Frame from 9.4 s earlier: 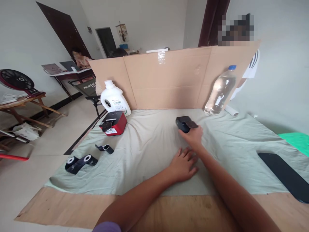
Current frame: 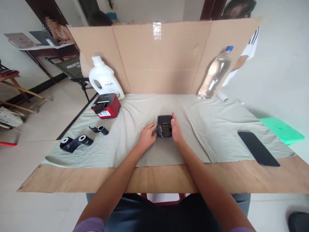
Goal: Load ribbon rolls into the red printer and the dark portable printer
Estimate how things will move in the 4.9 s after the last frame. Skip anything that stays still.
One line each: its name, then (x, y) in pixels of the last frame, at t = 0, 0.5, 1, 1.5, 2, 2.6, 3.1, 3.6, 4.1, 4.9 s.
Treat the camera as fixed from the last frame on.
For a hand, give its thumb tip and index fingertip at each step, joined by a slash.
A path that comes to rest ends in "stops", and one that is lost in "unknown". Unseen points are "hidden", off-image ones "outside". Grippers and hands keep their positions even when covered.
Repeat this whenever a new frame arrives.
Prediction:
left hand: (155, 133)/(159, 124) (155, 132)/(158, 124) (153, 130)/(159, 126) (153, 128)/(157, 129) (154, 129)/(159, 126) (155, 129)/(159, 126) (154, 130)/(159, 126) (152, 129)/(158, 126) (161, 130)/(160, 128) (162, 130)/(160, 125)
right hand: (173, 118)/(173, 111) (171, 120)/(172, 114) (171, 119)/(174, 112) (173, 119)/(175, 112) (174, 119)/(173, 113) (174, 119)/(172, 113) (174, 119)/(173, 113) (173, 118)/(172, 115) (176, 121)/(172, 118) (168, 120)/(166, 119)

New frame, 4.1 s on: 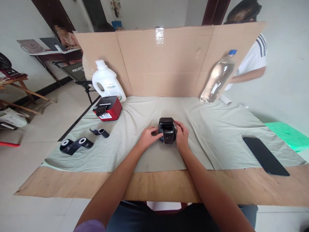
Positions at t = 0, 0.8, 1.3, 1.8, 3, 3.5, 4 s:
white roll with black ribbon tail: (168, 131) (168, 126) (167, 126) (162, 120) (147, 122) (125, 124) (105, 125)
left hand: (162, 134)/(161, 133) (163, 134)/(161, 129) (163, 134)/(161, 129) (155, 130)/(158, 133) (145, 122)/(147, 117) unknown
right hand: (177, 126)/(173, 122) (169, 124)/(168, 123) (167, 127)/(167, 123) (162, 120)/(162, 118) (145, 126)/(145, 126) unknown

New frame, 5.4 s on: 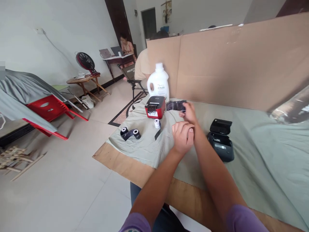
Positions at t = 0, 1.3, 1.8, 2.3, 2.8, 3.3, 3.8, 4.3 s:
dark portable printer: (221, 142) (223, 144) (223, 146) (224, 148) (222, 147) (228, 143) outside (301, 137)
small black ribbon roll: (181, 106) (222, 142) (221, 142) hidden hidden hidden hidden hidden
left hand: (191, 129)/(194, 127) (206, 148)/(219, 145) (206, 148)/(218, 148) (205, 148)/(220, 146) (207, 148)/(218, 148) (218, 154)/(214, 128) (303, 146)/(293, 118) (295, 150)/(287, 126)
right hand: (181, 104)/(176, 102) (225, 126)/(223, 127) (230, 132)/(225, 130) (230, 140)/(222, 136) (225, 142)/(220, 134) (226, 156)/(231, 135) outside (306, 144)/(304, 135)

